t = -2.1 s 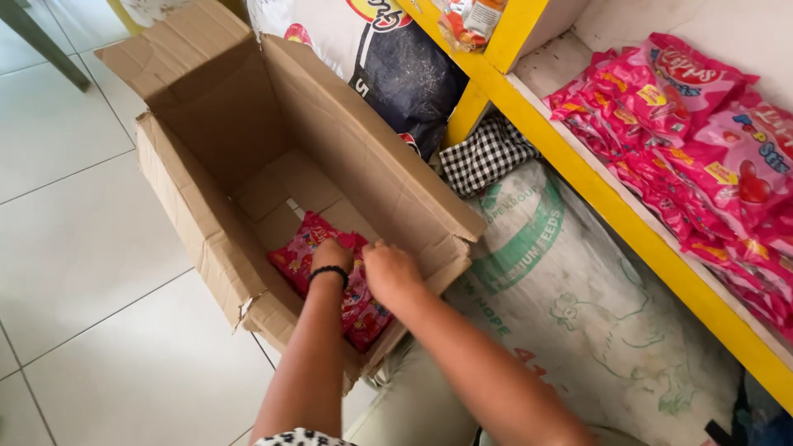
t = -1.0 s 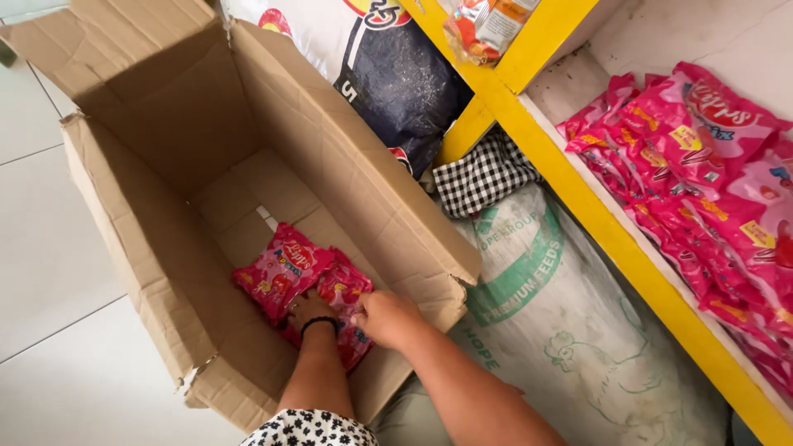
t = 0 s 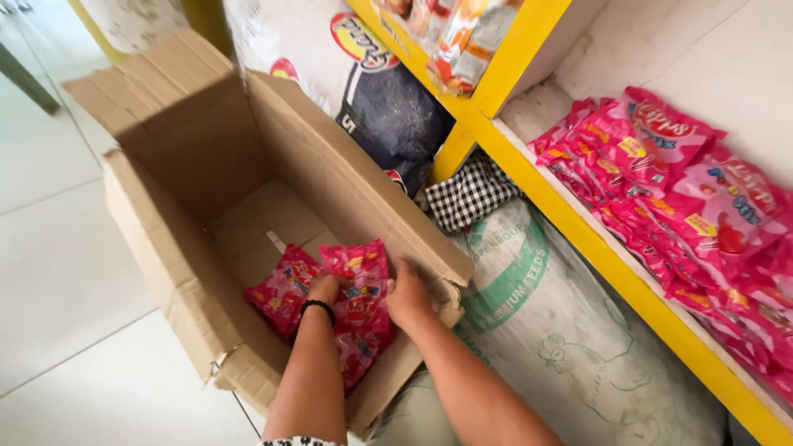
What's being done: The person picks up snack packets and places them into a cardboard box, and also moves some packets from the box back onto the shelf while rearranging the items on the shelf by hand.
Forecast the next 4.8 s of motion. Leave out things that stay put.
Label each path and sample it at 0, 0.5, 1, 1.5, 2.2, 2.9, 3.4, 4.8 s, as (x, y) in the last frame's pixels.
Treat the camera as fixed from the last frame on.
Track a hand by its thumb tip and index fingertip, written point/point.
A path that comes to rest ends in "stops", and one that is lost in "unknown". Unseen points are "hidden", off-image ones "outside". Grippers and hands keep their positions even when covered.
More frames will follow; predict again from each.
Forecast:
pink Lipps Pop Stix packet: (358, 285) (369, 287) (407, 291) (438, 257) (613, 266) (765, 216) (763, 206) (748, 221)
left hand: (354, 283)/(351, 273) (359, 300)/(369, 280) (379, 260)/(365, 234) (443, 297)/(443, 279) (726, 358)/(733, 306) outside outside (386, 278)/(381, 278)
right hand: (391, 279)/(399, 255) (394, 297)/(398, 266) (442, 305)/(446, 284) (492, 322)/(493, 291) (775, 350)/(755, 325) outside outside (404, 354)/(408, 344)

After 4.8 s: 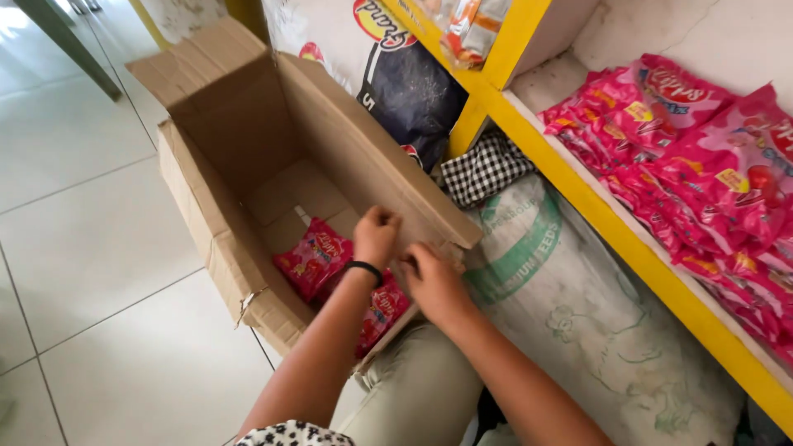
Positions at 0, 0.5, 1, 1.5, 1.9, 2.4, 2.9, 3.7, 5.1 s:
pink Lipps Pop Stix packet: hidden hidden hidden (364, 272) (372, 259) (388, 225) (399, 228) (457, 211) (672, 104)
left hand: (397, 215)/(394, 216) (350, 233)/(345, 233) (349, 254)/(327, 244) (313, 266)/(310, 262) (365, 242)/(369, 247) (347, 207)/(373, 221) (388, 228)/(382, 201) (462, 195)/(458, 163) (653, 91)/(650, 62)
right hand: (405, 263)/(408, 256) (368, 259)/(368, 254) (364, 272)/(370, 266) (358, 273)/(365, 269) (369, 279)/(387, 249) (390, 227)/(393, 215) (392, 245)/(392, 221) (475, 262)/(488, 224) (721, 139)/(751, 115)

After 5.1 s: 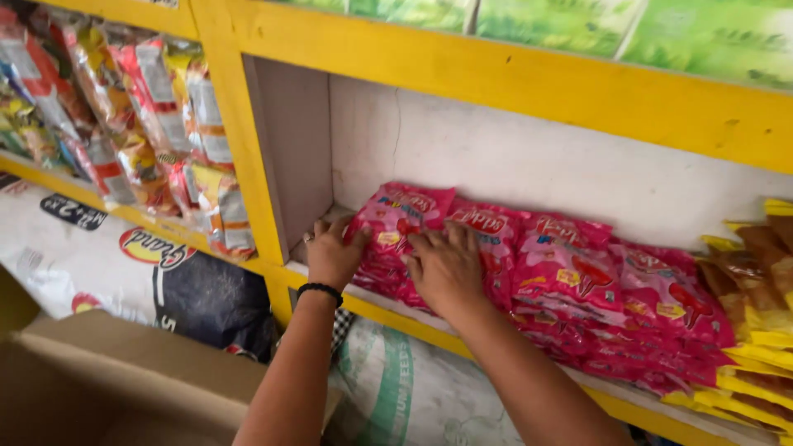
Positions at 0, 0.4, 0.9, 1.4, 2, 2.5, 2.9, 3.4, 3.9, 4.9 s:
pink Lipps Pop Stix packet: hidden hidden hidden hidden outside outside outside (258, 441) (430, 387) (632, 272)
left hand: (364, 235)/(352, 217) (342, 242)/(336, 229) (304, 396)/(300, 390) outside outside outside outside outside outside/(447, 398) (704, 301)/(690, 276)
right hand: (406, 258)/(412, 235) (402, 259)/(407, 235) (306, 392)/(308, 381) outside outside outside outside outside (516, 400)/(471, 383) outside

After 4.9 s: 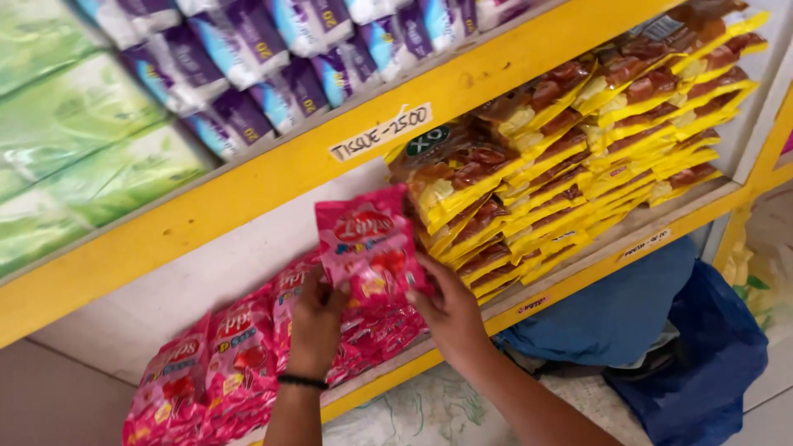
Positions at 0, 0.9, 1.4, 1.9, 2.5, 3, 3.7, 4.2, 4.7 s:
left hand: (347, 286)/(336, 268) (345, 347)/(357, 340) unknown
right hand: (409, 294)/(417, 258) (409, 306)/(402, 282) outside outside outside outside outside outside outside

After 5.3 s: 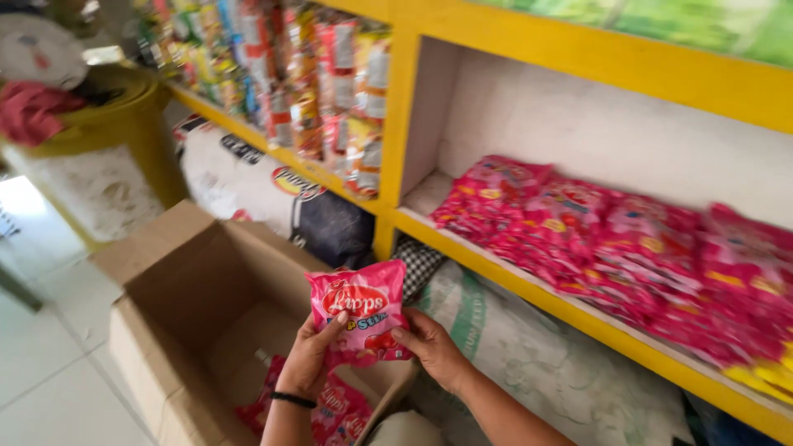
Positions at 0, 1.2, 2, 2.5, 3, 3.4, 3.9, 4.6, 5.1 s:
pink Lipps Pop Stix packet: (359, 315) (656, 245) (661, 233) (654, 233) (652, 244) stops
left hand: (342, 318)/(346, 308) (678, 252)/(689, 212) (680, 251)/(681, 223) (674, 264)/(667, 224) (664, 271)/(661, 248) (531, 317)/(529, 318) (388, 343)/(379, 344) (329, 379)/(324, 380) (350, 429)/(347, 428)
right hand: (393, 334)/(384, 317) (719, 310)/(761, 282) (746, 307)/(764, 271) (736, 306)/(760, 271) (729, 310)/(754, 277) (585, 334)/(594, 327) (431, 372)/(429, 366) (362, 384)/(359, 385) (355, 393)/(363, 385)

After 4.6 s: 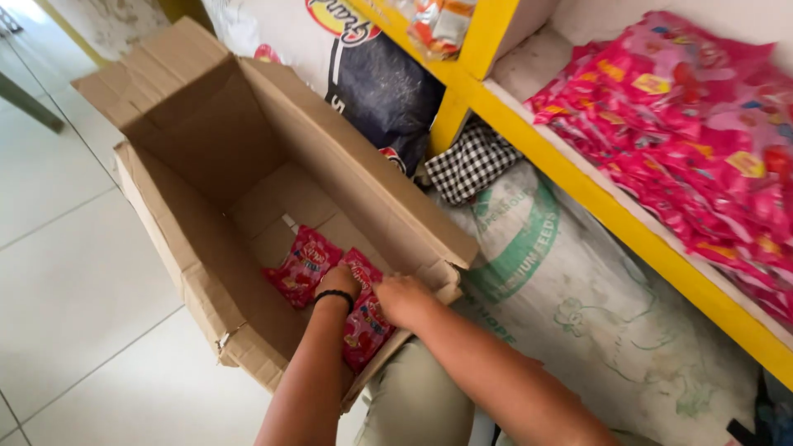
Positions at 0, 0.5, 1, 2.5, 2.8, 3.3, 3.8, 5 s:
pink Lipps Pop Stix packet: (361, 275) (361, 275) (351, 271) (353, 249) (351, 287) (358, 309) (475, 404) outside
left hand: (352, 274)/(347, 272) (369, 313)/(367, 311) (372, 316)/(353, 310) (334, 236)/(361, 240) (354, 291)/(360, 281) (363, 299)/(367, 276) (414, 316)/(426, 280) (791, 142)/(788, 128)
right hand: (387, 295)/(384, 294) (379, 305)/(388, 296) (375, 295)/(386, 291) (383, 264)/(387, 255) (377, 269)/(383, 253) (387, 263)/(383, 244) (441, 343)/(446, 276) outside

